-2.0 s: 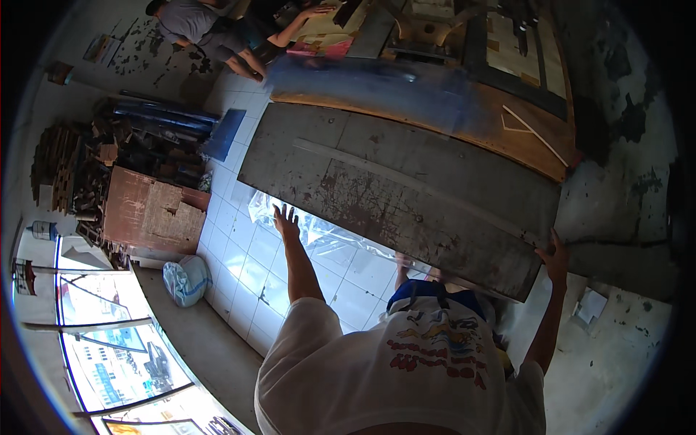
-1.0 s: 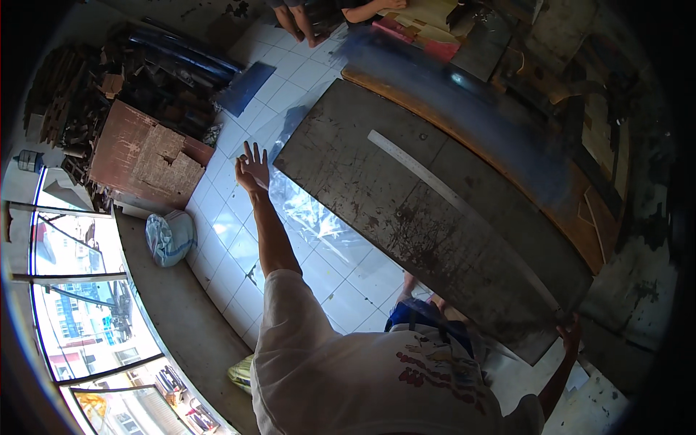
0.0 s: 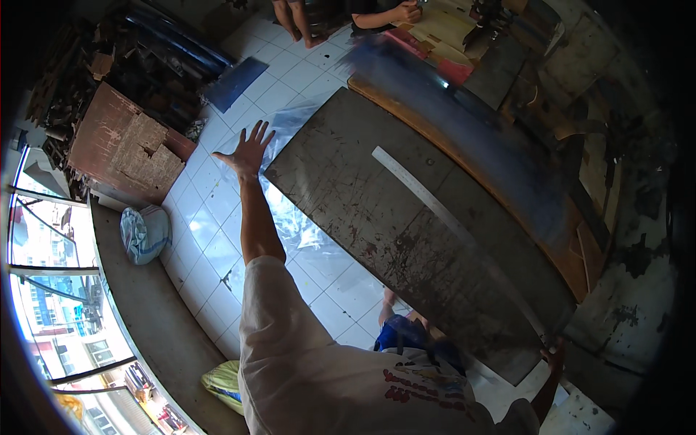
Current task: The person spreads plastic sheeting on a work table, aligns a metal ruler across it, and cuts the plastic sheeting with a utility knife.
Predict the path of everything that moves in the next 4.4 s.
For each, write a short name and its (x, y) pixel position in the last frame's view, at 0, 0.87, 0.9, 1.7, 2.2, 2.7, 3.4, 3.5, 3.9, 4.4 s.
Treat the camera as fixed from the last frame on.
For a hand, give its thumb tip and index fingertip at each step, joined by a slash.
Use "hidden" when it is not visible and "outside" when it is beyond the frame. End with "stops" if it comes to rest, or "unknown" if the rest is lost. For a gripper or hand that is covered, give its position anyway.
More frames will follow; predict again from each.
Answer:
long metal ruler: (473, 244) (470, 245) (469, 244) (471, 242) (469, 247) (479, 257) (499, 275) (499, 273) (499, 270) (488, 248)
clear plastic sheet: (375, 239) (375, 240) (372, 240) (383, 243) (390, 245) (422, 269) (441, 290) (443, 290) (447, 287) (420, 274)
left hand: (209, 158)/(243, 127) (233, 156)/(244, 156) (228, 159)/(238, 158) (297, 141)/(285, 146) (348, 139)/(331, 121) (411, 196)/(396, 171) (424, 218)/(411, 192) (426, 217)/(412, 191) (424, 216)/(410, 191) (430, 221)/(416, 195)
right hand: (541, 352)/(558, 335) (541, 355)/(556, 339) (540, 352)/(555, 336) (540, 350)/(555, 335) (539, 353)/(554, 337) (538, 348)/(553, 333) (543, 343)/(552, 332) (543, 342)/(551, 331) (544, 337)/(552, 328) (549, 335)/(558, 325)

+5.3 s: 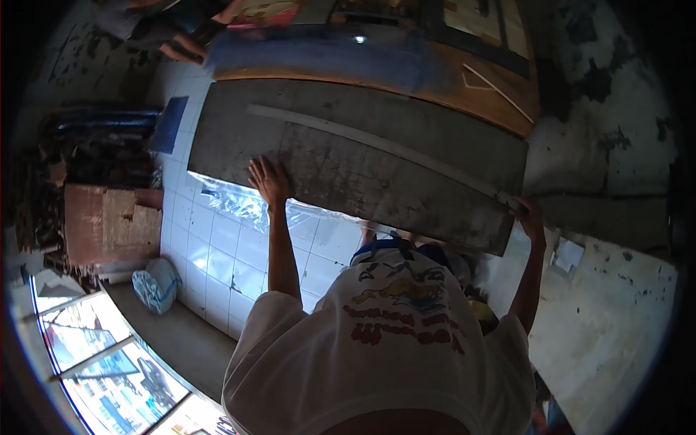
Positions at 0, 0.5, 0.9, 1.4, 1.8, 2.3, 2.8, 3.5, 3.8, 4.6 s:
long metal ruler: (389, 147) (408, 146) (415, 152) (434, 158) stops
clear plastic sheet: (348, 190) (377, 189) (387, 193) (406, 200) (406, 200) (383, 199) (371, 198) (360, 193) stops
left hand: (281, 162)/(262, 155) (343, 149)/(324, 131) (343, 148)/(320, 128) unknown
right hand: (512, 213)/(517, 198) (513, 199)/(517, 184) (512, 201)/(516, 190) (520, 215)/(524, 216) (487, 235)/(506, 228) (484, 258)/(479, 262) (491, 256)/(484, 264) (485, 266)/(480, 265) (533, 225)/(523, 221) (524, 196)/(515, 199)

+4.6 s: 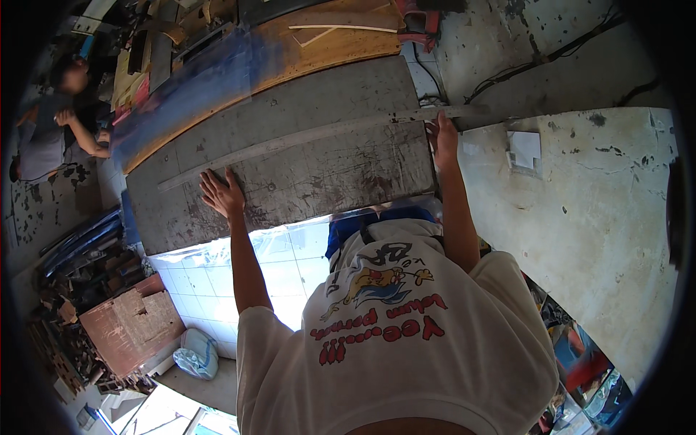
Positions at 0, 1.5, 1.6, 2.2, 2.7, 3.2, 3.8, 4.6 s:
long metal ruler: (307, 136) (310, 136) (311, 135) (306, 136) (306, 137) (306, 135) (281, 145) (286, 144)

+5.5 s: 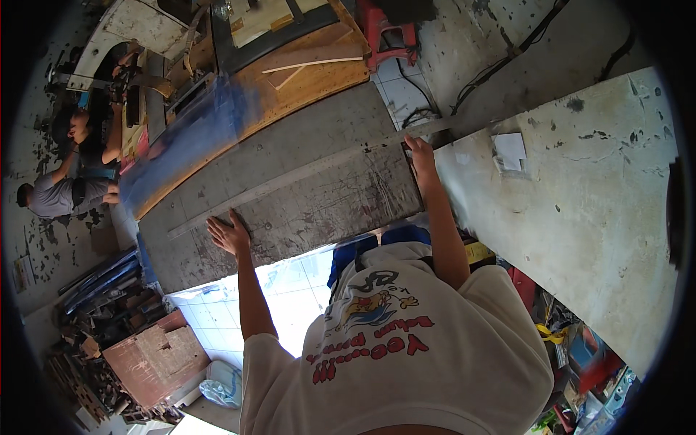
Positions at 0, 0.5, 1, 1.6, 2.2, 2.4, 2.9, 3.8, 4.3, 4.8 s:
long metal ruler: (299, 173) (297, 175) (294, 176) (294, 175) (297, 176) (292, 176) (289, 178) (288, 179) (278, 183) (267, 187)
right hand: (407, 136)/(406, 148) (407, 136)/(405, 146) (407, 135)/(405, 146) (408, 135)/(406, 145) (409, 136)/(405, 144) (413, 150)/(419, 155) (406, 131)/(406, 122) (403, 133)/(407, 135) (401, 133)/(408, 136) (405, 127)/(412, 132)

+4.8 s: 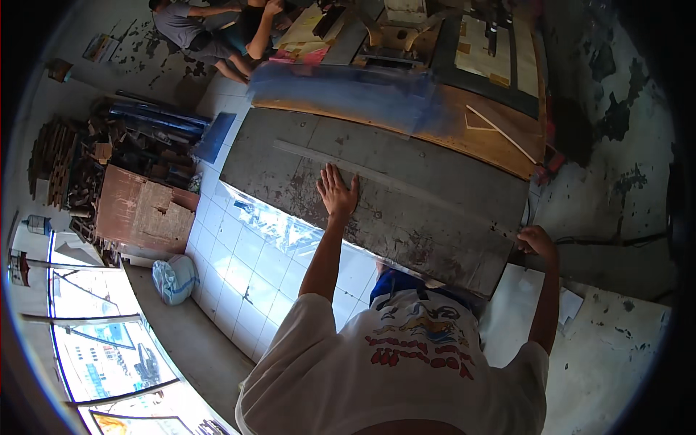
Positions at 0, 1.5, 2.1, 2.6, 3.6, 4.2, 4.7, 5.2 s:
long metal ruler: (400, 186) (406, 189) (405, 139) (395, 113) (408, 119) (409, 105) stops
right hand: (520, 233)/(521, 241) (528, 238)/(532, 241) (539, 181)/(543, 185) (509, 140)/(514, 149) (514, 161)/(527, 158) (498, 256)/(513, 262) (516, 237)/(520, 242) (566, 243)/(570, 243)

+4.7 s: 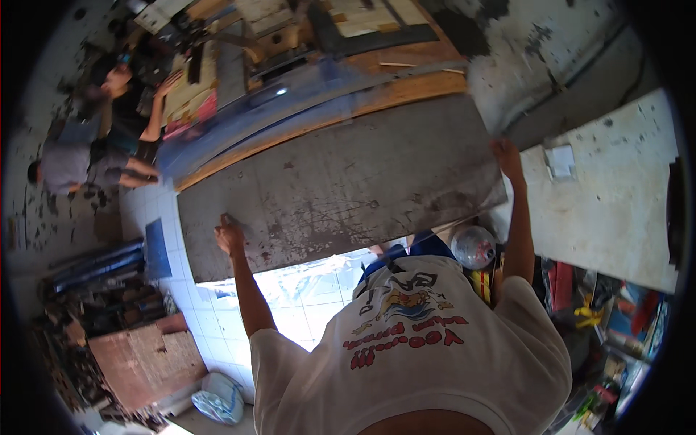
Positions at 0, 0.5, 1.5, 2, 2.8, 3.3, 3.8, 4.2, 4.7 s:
clear plastic sheet: (348, 223) (328, 232) (366, 212) (358, 207) (277, 264) (286, 256) stops
left hand: (226, 229)/(220, 219) (246, 224)/(239, 212) (328, 201)/(315, 184) (338, 192)/(327, 175) (337, 195)/(327, 177) stops
right hand: (488, 139)/(491, 141) (524, 115)/(526, 113) unknown

